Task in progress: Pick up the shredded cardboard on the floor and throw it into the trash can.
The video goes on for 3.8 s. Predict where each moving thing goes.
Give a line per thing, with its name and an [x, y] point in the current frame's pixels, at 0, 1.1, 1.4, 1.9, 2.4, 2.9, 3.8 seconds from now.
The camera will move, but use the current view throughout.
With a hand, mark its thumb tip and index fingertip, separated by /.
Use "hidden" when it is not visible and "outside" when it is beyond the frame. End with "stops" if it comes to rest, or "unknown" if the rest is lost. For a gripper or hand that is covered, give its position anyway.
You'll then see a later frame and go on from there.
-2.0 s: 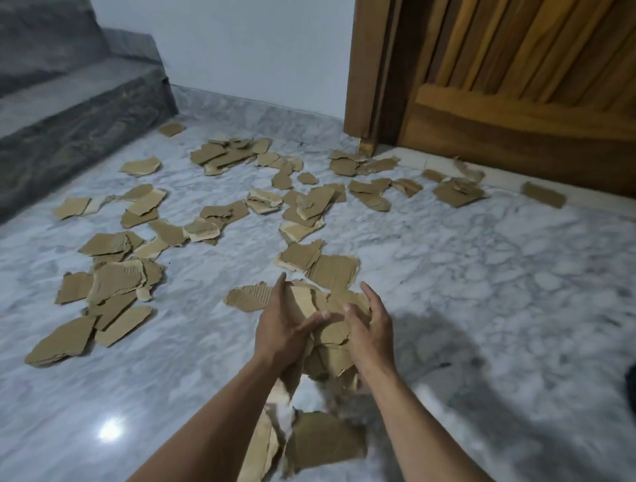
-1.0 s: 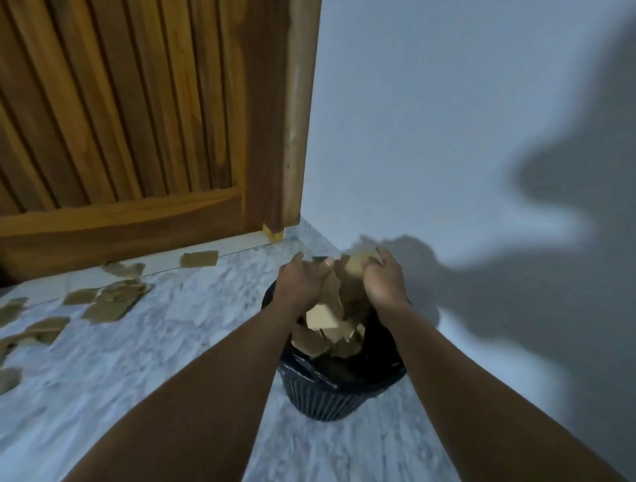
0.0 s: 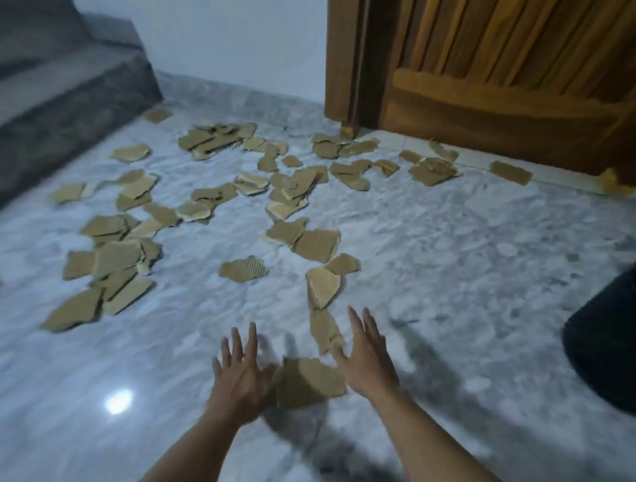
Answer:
bunch of torn cardboard scraps: [316, 343] [309, 228] [315, 203] [343, 190] [340, 191] [340, 193] [333, 216]
left hand: [274, 357]/[247, 320] [296, 223]/[290, 211] [317, 206]/[303, 183] [351, 193]/[339, 184] [352, 190]/[340, 177] [341, 180]/[314, 170] [327, 197]/[308, 189]
right hand: [331, 339]/[350, 303] [311, 241]/[328, 216] [322, 211]/[329, 193] [361, 178]/[364, 179] [390, 147]/[409, 148] [350, 178]/[346, 174] [345, 206]/[361, 197]

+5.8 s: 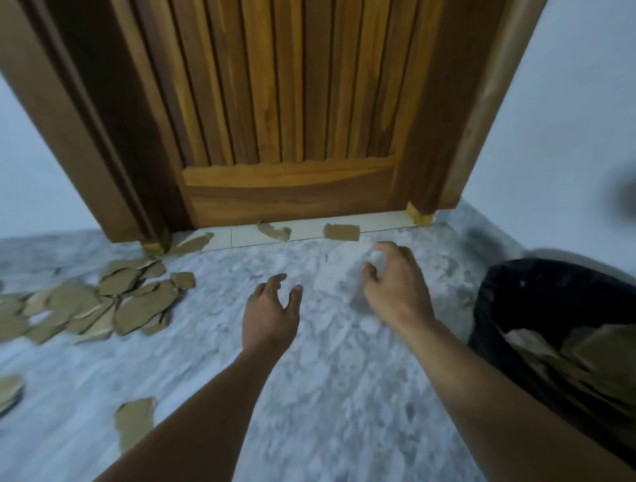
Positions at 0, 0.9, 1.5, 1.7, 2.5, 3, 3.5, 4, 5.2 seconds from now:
bunch of cardboard scraps with a long piece: [124, 301] [130, 311] [143, 317] [148, 314] [163, 349] [180, 409] [176, 443] [185, 434] [231, 374]
left hand: [297, 283]/[284, 274] [189, 282]/[179, 277] [183, 285]/[175, 280] [178, 282]/[151, 267] [143, 333]/[136, 327] [127, 366]/[102, 344] outside/[83, 424] outside/[80, 431] [168, 397]/[126, 353]
right hand: [368, 259]/[377, 240] [278, 222]/[304, 215] [172, 246]/[191, 234] [178, 259]/[189, 242] [147, 305]/[160, 287] [160, 385]/[178, 354] [164, 387]/[212, 339] [114, 451]/[168, 389] [197, 393]/[266, 330]

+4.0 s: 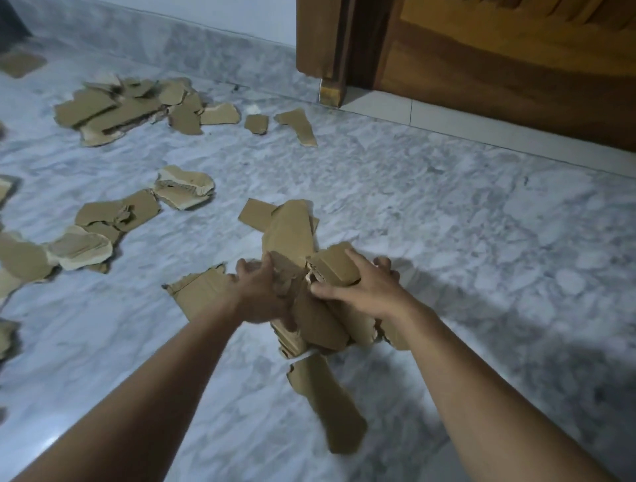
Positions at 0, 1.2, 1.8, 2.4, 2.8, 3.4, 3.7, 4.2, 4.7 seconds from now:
black trash can with liner: outside outside outside outside [625, 311] [425, 193] [431, 193] [411, 218] [411, 218]
bunch of cardboard scraps with a long piece: [310, 288] [379, 260] outside [477, 154] stops
bunch of torn cardboard scraps: [124, 212] [124, 212] [124, 212] [124, 212] [124, 212] [124, 212] [124, 212] [124, 212] [146, 218]
left hand: [295, 322]/[264, 248] [436, 267]/[380, 194] unknown
right hand: [313, 284]/[345, 249] [454, 276]/[547, 239] unknown

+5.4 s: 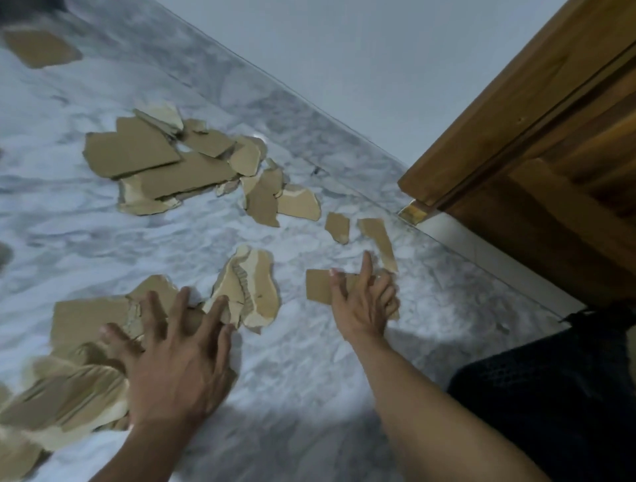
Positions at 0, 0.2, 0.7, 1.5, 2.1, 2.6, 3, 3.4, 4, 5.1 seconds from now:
bunch of torn cardboard scraps: [174, 318] [178, 317] [178, 316] [239, 294] [205, 412] [200, 442] [156, 452] [174, 478] outside outside
left hand: [227, 337]/[219, 305] [229, 338]/[215, 311] [220, 335]/[217, 299] [246, 327]/[196, 276] [200, 417]/[119, 335] [194, 429]/[124, 366] [144, 426]/[63, 391] [160, 455]/[123, 426] outside/[628, 300] outside/[556, 426]
right hand: [334, 267]/[368, 251] [316, 237]/[350, 214] [259, 186]/[295, 176] [274, 291]/[293, 254] [283, 407]/[293, 344] [252, 413]/[296, 337] [177, 436]/[248, 368] [177, 464]/[226, 395] outside outside

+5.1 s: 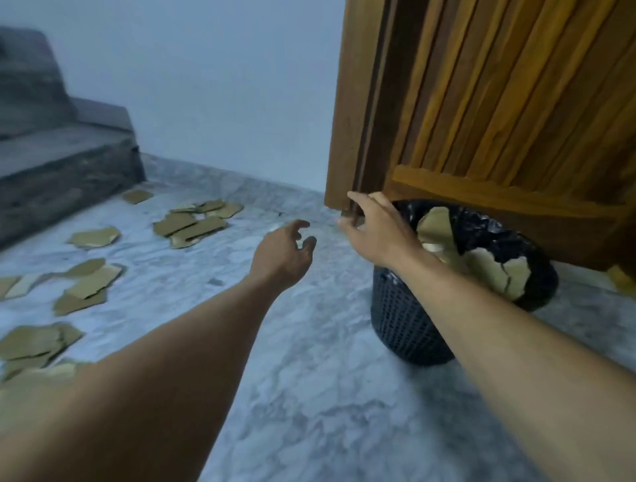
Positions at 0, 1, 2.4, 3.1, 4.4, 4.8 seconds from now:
black trash can with liner: [452, 283] [452, 283] [452, 283] [452, 283] [417, 285] [311, 253]
stack of corrugated cardboard scraps: hidden [68, 381] [105, 412] [242, 271] [252, 236] [252, 236]
left hand: [314, 236]/[309, 222] [90, 378]/[53, 371] [75, 393]/[26, 379] [216, 238]/[197, 216] [354, 243]/[355, 212] [238, 221]/[246, 193]
right hand: [339, 213]/[352, 191] [151, 357]/[167, 320] [84, 376]/[99, 351] [232, 237]/[239, 196] [495, 256]/[511, 232] [371, 220]/[389, 196]

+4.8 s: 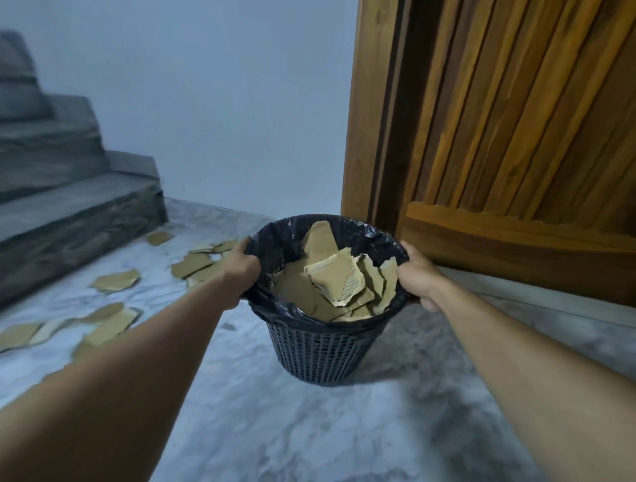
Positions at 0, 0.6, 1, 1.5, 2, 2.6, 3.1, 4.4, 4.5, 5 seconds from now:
black trash can with liner: [324, 298] [260, 308] [229, 308] stops
small pile of brown cardboard scraps: [46, 397] [46, 397] [46, 397] [46, 397] [39, 407] [99, 348] [111, 326] [134, 319] [134, 316] [123, 340]
small pile of tan cardboard scraps: [32, 334] [32, 334] [32, 334] [32, 334] [32, 334] [42, 321] [49, 322] [126, 285] [126, 283] [118, 304]
left hand: [249, 270]/[258, 241] [184, 287]/[185, 264] [118, 296]/[119, 294] outside outside [41, 328]/[19, 320] [65, 311]/[67, 306] [127, 284]/[123, 266] [127, 283]/[122, 269] [116, 299]/[105, 289]
right hand: [384, 266]/[402, 240] [311, 258]/[332, 243] [194, 263]/[220, 236] outside/[65, 468] outside/[7, 385] [63, 354]/[102, 323] [79, 327]/[116, 310] [103, 319]/[141, 294] [106, 316]/[141, 289] [96, 329]/[139, 303]

